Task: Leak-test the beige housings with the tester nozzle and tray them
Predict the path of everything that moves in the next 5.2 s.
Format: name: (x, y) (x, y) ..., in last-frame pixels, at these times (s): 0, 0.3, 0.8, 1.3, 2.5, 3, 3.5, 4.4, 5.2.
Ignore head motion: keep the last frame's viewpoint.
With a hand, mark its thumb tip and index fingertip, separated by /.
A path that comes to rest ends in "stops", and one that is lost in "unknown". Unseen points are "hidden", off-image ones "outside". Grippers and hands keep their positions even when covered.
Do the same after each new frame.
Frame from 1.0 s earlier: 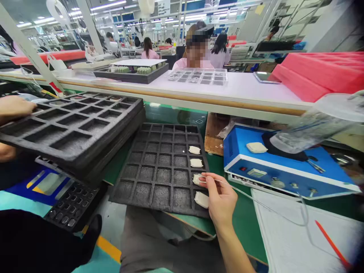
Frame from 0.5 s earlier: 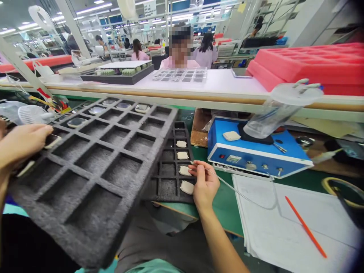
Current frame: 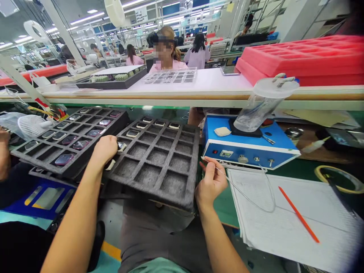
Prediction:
black foam grid tray: (156, 155) (167, 136) stops
clear tester tube with nozzle: (253, 203) (256, 208) (236, 191) (226, 181) (216, 176) (216, 176) (216, 176) (221, 176) (221, 176)
beige watch housing: (111, 165) (137, 154) (142, 156) (171, 162) stops
beige watch housing: (121, 146) (139, 141) (145, 140) stops
left hand: (113, 138)/(117, 146) (139, 137)/(134, 136) (141, 159)/(143, 157) (172, 166)/(172, 161) (175, 165)/(171, 162) stops
right hand: (211, 162)/(206, 160) (212, 164)/(207, 161) (194, 162)/(192, 162) (186, 163)/(182, 162) (183, 165)/(179, 162) (183, 164)/(179, 161) (182, 164)/(179, 162) (181, 161)/(177, 160) (182, 161)/(177, 160)

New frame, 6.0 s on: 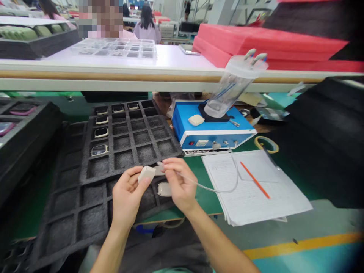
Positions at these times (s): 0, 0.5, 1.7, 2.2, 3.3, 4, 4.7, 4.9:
clear tester tube with nozzle: (215, 190) (217, 189) (253, 190) (259, 216) (248, 206) (248, 212) (245, 210) (246, 206)
beige watch housing: (146, 174) (154, 178) (159, 180) (164, 188) (169, 192) (172, 185) (175, 188) (170, 186)
beige watch housing: (164, 189) (164, 189) (164, 189) (164, 189) (181, 183) (178, 182) stops
left hand: (152, 175)/(144, 168) (158, 181)/(154, 173) (173, 184)/(168, 176) (172, 190)/(170, 190) (185, 187)/(182, 187) (174, 175)/(172, 182) (178, 184)/(176, 187) unknown
right hand: (168, 169)/(162, 168) (163, 182)/(159, 183) (203, 180)/(201, 183) (203, 188)/(197, 187) (192, 189)/(189, 194) (187, 195)/(184, 199) (183, 195)/(180, 197) (180, 197)/(180, 192)

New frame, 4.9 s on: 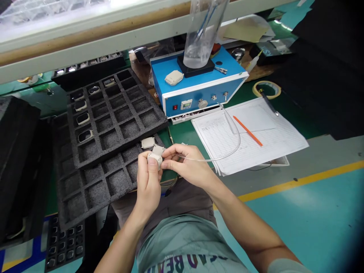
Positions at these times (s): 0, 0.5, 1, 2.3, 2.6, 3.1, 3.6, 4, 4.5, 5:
clear tester tube with nozzle: (221, 158) (204, 154) (188, 152) (190, 151) (193, 149) (192, 149) (192, 147) (174, 167) (169, 169) (151, 171)
beige watch housing: (148, 157) (135, 157) (136, 153) (137, 151) (137, 150) (136, 150) (136, 149) (127, 154) (117, 161) (121, 167)
orange plastic stick: (248, 131) (248, 131) (248, 131) (248, 131) (248, 131) (248, 131) (248, 131) (248, 131) (241, 124) (148, 160)
right hand: (160, 164)/(161, 159) (153, 149)/(150, 135) (149, 151)/(144, 150) (150, 150)/(146, 151) (148, 148)/(144, 149) (147, 148)/(142, 148) (147, 148)/(142, 148) (184, 179)/(179, 174) (247, 131)/(248, 138) (154, 160)/(147, 162)

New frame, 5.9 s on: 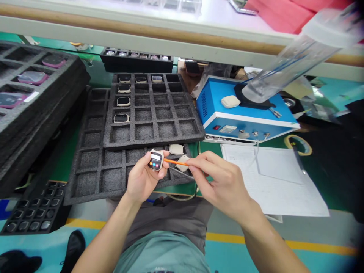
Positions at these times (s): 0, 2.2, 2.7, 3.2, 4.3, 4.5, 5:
clear tester tube with nozzle: (183, 174) hidden hidden (226, 173) stops
beige watch housing: (183, 163) (183, 163) (183, 163) (183, 163) (163, 152) (162, 153) (165, 159)
orange plastic stick: (180, 163) hidden (271, 168) stops
small white tape piece: (205, 161) (205, 161) (205, 161) (205, 161) hidden hidden (178, 165)

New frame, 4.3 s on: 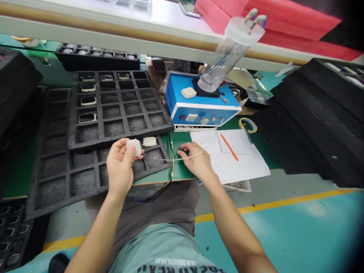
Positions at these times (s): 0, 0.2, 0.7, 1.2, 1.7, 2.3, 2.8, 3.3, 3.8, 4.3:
clear tester tube with nozzle: (185, 158) (185, 158) (185, 158) (185, 158) (185, 158) (187, 157) (191, 154) (196, 157) (196, 152) (196, 152)
beige watch housing: (134, 147) (131, 149) (135, 153) (138, 153) (134, 151) (101, 156) (131, 148) (141, 146) stops
left hand: (137, 144)/(129, 141) (133, 147)/(129, 142) (137, 146)/(140, 144) (141, 146)/(144, 145) (137, 146)/(140, 146) (116, 151)/(110, 148) (134, 150)/(128, 141) (146, 151)/(141, 142) stops
right hand: (180, 151)/(180, 150) (185, 149)/(181, 151) (150, 157)/(149, 158) (144, 158)/(144, 156) (138, 153)/(144, 143) (198, 150)/(197, 156) (154, 149)/(154, 149) (159, 147)/(157, 144) (158, 146)/(154, 145) (158, 146)/(154, 144)

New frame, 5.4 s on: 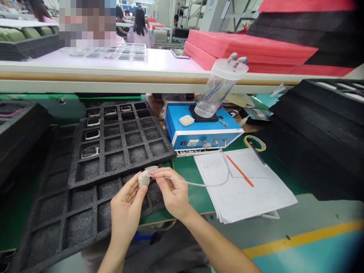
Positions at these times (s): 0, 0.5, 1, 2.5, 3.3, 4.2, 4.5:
clear tester tube with nozzle: (206, 186) (205, 186) (206, 185) (207, 185) (220, 190) (216, 196) (210, 191)
beige watch housing: (144, 178) (143, 180) (143, 179) (144, 179) (159, 195) stops
beige watch housing: (90, 152) (90, 152) (90, 152) (90, 152) (90, 152) (145, 182) (150, 180)
left hand: (148, 184)/(141, 173) (148, 186)/(142, 173) (149, 185)/(142, 173) (149, 185)/(142, 173) (157, 195)/(163, 191) (141, 182)/(142, 175) (151, 183)/(149, 176)
right hand: (159, 177)/(152, 179) (158, 179)/(152, 179) (158, 179)/(153, 178) (158, 179)/(153, 178) (179, 174)/(175, 173) (169, 182)/(164, 180) (164, 182)/(159, 180)

